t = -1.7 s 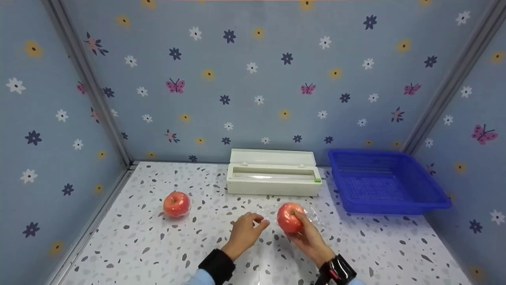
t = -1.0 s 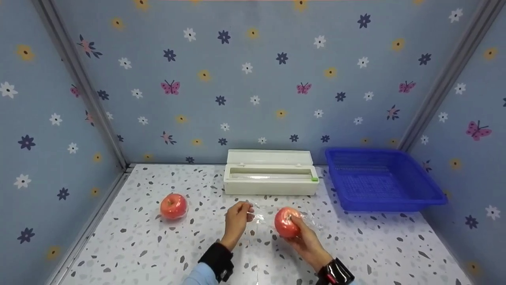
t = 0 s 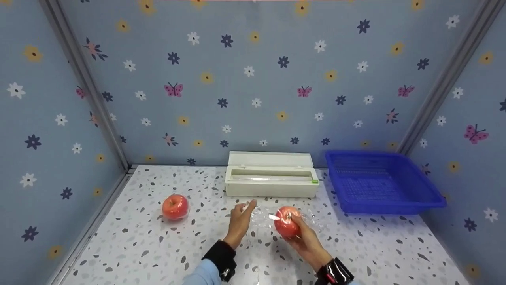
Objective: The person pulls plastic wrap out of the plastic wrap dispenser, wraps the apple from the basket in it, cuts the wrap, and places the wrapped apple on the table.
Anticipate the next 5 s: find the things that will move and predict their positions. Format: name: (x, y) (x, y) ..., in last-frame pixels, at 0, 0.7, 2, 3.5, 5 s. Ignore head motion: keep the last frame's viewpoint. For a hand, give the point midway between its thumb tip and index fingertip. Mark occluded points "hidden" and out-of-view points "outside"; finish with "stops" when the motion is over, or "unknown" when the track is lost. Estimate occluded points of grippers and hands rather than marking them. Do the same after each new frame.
red apple: (288, 222) (286, 222) (279, 218) (279, 223) (267, 228)
left hand: (244, 199) (239, 202) (270, 209) (263, 213) (260, 215)
right hand: (286, 213) (286, 213) (279, 210) (279, 214) (298, 213)

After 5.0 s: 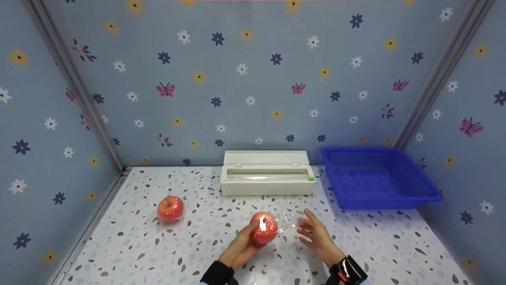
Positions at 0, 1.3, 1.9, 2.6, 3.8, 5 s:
right hand: (295, 212) (292, 214) (297, 212) (290, 217) (284, 218) (268, 218)

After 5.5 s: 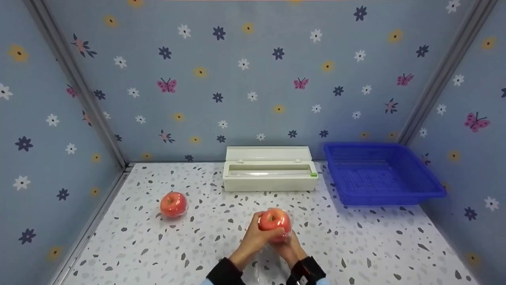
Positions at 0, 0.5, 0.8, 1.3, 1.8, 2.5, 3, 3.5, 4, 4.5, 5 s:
red apple: (275, 224) (278, 230) (280, 234) (274, 231) (279, 236) (273, 227) (270, 230) (276, 230) (273, 233) (242, 216) (207, 190)
clear plastic wrap sheet: (275, 224) (278, 230) (280, 234) (274, 231) (279, 236) (273, 227) (270, 230) (276, 230) (273, 233) (242, 216) (207, 190)
left hand: (270, 215) (274, 223) (275, 226) (268, 223) (273, 230) (256, 208) (251, 210) (267, 218) (266, 225) (236, 208) (200, 185)

